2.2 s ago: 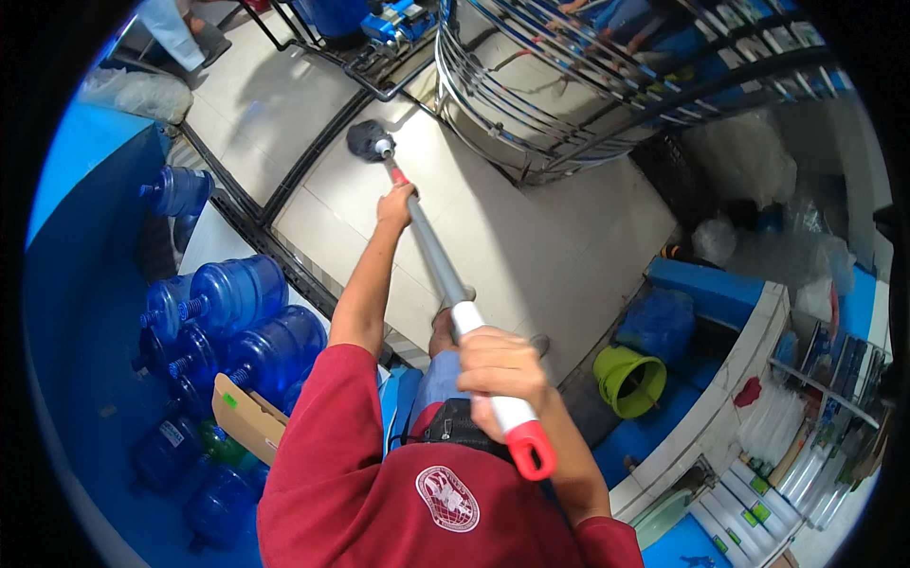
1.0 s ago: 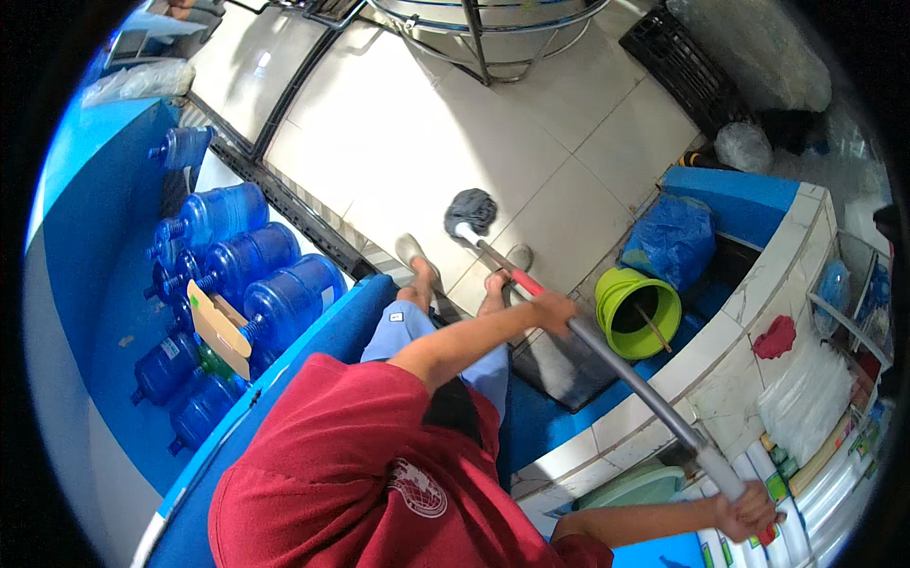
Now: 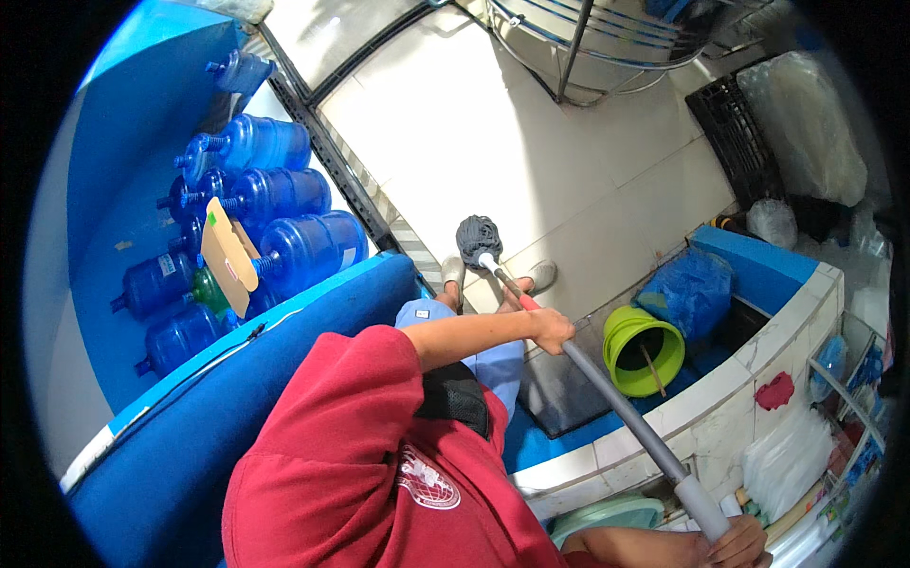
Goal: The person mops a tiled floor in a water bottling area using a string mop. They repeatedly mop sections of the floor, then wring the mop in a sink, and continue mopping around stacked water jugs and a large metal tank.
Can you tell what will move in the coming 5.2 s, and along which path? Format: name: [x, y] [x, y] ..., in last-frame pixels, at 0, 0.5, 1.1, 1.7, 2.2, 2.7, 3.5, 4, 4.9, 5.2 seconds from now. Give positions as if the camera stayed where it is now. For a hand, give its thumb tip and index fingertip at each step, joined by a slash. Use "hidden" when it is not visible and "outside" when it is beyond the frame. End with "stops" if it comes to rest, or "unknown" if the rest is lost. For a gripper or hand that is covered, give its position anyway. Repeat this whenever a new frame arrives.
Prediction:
string mop with grey and red handle: [586, 365] [486, 331] [352, 255] [523, 338] [511, 309] [323, 178] [349, 55] [477, 101] [542, 247] [496, 201]
left hand: [559, 353]/[558, 344] [499, 318]/[503, 314] [377, 224]/[374, 222] [511, 315]/[516, 305] [482, 283]/[480, 273] [354, 156]/[338, 148] [397, 60]/[396, 56] [509, 174]/[533, 144] [510, 220]/[514, 210] [474, 164]/[470, 159]
right hand: outside outside [322, 409]/[319, 410] outside [601, 496]/[610, 490] [305, 290]/[283, 276] [265, 113]/[244, 100] [198, 297]/outside [645, 444]/[648, 444] [577, 379]/[574, 374]

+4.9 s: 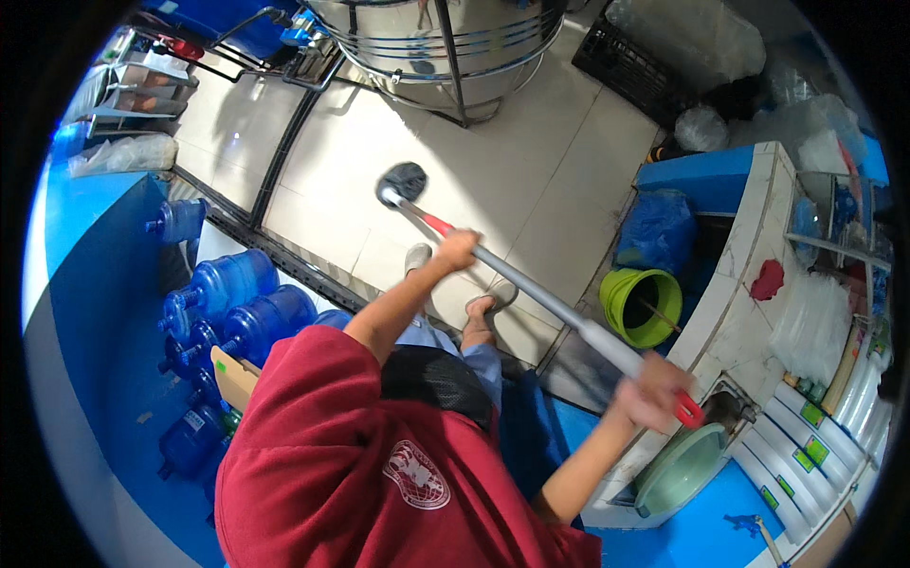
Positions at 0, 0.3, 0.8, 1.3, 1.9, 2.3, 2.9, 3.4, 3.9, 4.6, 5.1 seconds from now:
string mop with grey and red handle: [509, 273] [454, 256] [603, 374] [437, 249] [352, 185] [384, 241] [353, 232] [467, 309] [570, 400] [600, 282] [580, 382]
left hand: [474, 257]/[473, 247] [421, 225]/[416, 222] [571, 360]/[574, 351] [436, 247]/[432, 241] [406, 185]/[401, 182] [449, 255]/[448, 244] [357, 238]/[361, 232] [444, 285]/[450, 281] [542, 369]/[547, 362] [577, 231]/[592, 221] [539, 328]/[547, 329]
right hand: [662, 391]/[665, 389] [576, 372]/[573, 370] [748, 550]/[747, 539] [598, 428]/[591, 428] [250, 356]/[251, 352] [199, 501]/[219, 503] [433, 310]/[422, 310] [594, 530]/[587, 529] outside [599, 412]/[597, 403] outside

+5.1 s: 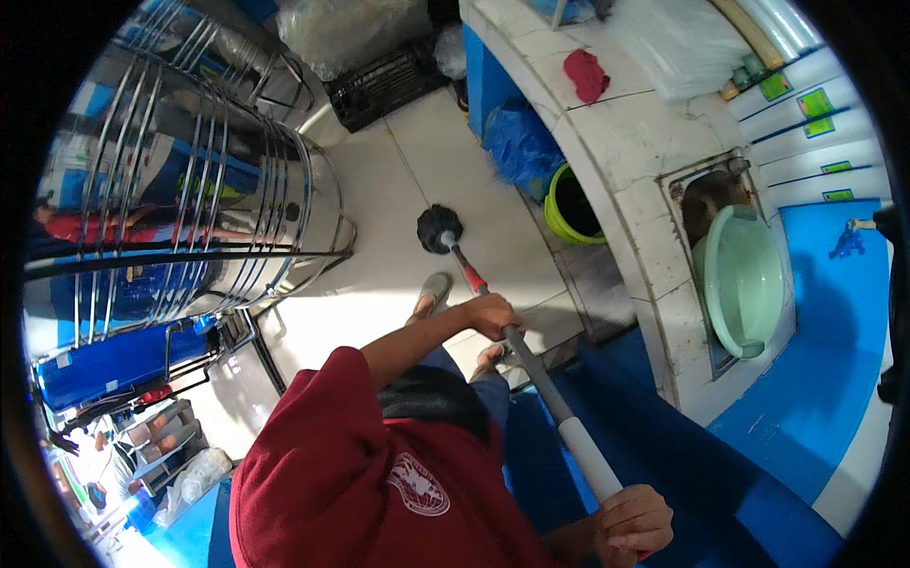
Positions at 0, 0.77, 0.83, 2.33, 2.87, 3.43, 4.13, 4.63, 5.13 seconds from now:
string mop with grey and red handle: [525, 356] [417, 257] [411, 252] [316, 163] [397, 266] [391, 206] [547, 439] [565, 478] [515, 309]
left hand: [501, 334]/[508, 326] [437, 267]/[443, 257] [429, 260]/[436, 249] [357, 170]/[351, 167] [446, 289]/[443, 282] [422, 210]/[418, 198] [530, 420]/[540, 408] [537, 440]/[540, 434] [488, 282]/[497, 265]
right hand: [616, 536]/[605, 537] outside outside [285, 209]/[279, 202] [226, 441]/[238, 439] [367, 353]/[351, 333] outside outside [573, 443]/[574, 441]

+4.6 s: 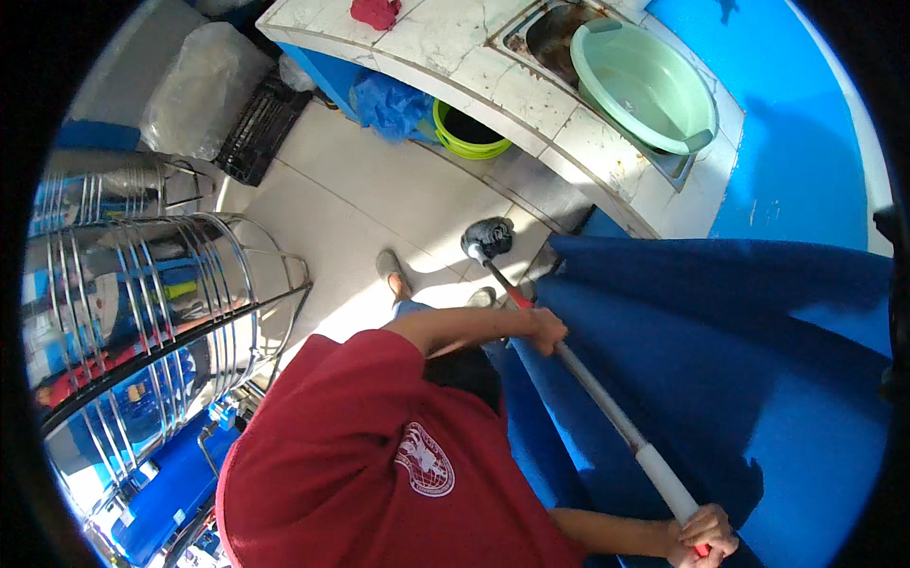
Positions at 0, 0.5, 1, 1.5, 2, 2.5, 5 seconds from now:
string mop with grey and red handle: [577, 368] [427, 230] [278, 137] [411, 171] [498, 268] [424, 230] hidden
left hand: [544, 349]/[545, 342] [414, 229]/[413, 210] [321, 175]/[303, 141] [429, 206]/[428, 200] [492, 286]/[492, 281] [411, 235]/[409, 229] unknown
right hand: [718, 549]/[707, 541] [520, 313]/[521, 310] [297, 146]/[299, 144] [356, 96]/[370, 109] [561, 240]/[549, 276] [445, 216]/[444, 236] unknown

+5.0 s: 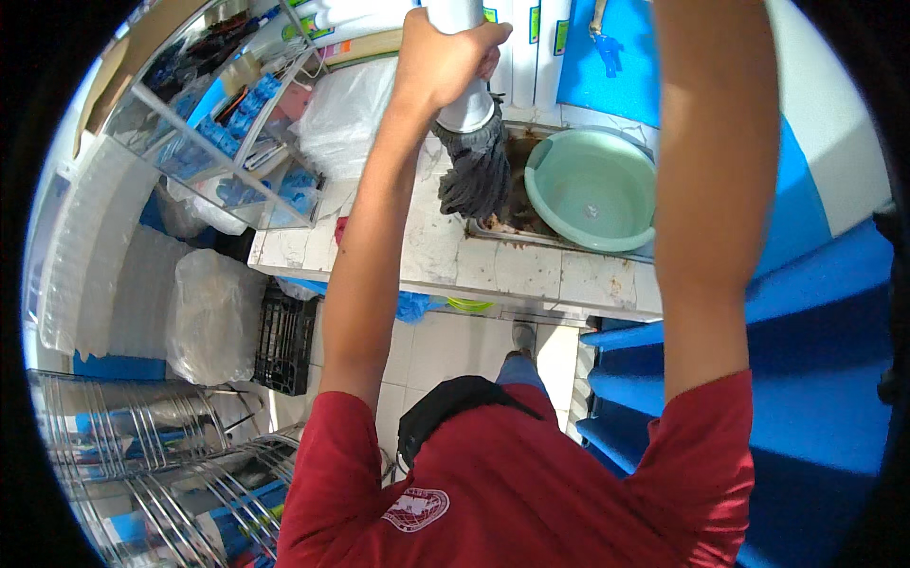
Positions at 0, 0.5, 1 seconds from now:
string mop with grey and red handle: [458, 28] outside outside
left hand: [513, 31]/[492, 54] [565, 83]/[548, 84] [542, 74]/[526, 85]

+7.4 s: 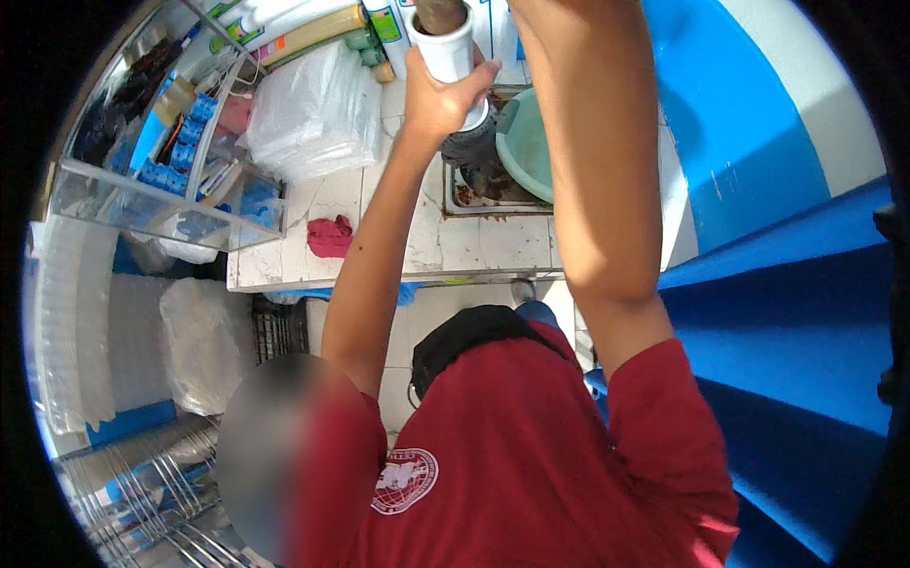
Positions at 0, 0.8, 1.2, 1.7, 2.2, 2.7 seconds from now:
string mop with grey and red handle: [441, 20] [379, 44] [344, 42] [340, 35] [369, 323] [503, 437]
left hand: [506, 62]/[488, 73] [457, 107]/[440, 110] [439, 97]/[420, 110] [402, 157]/[374, 164] [431, 404]/[419, 407] [505, 408]/[495, 407]

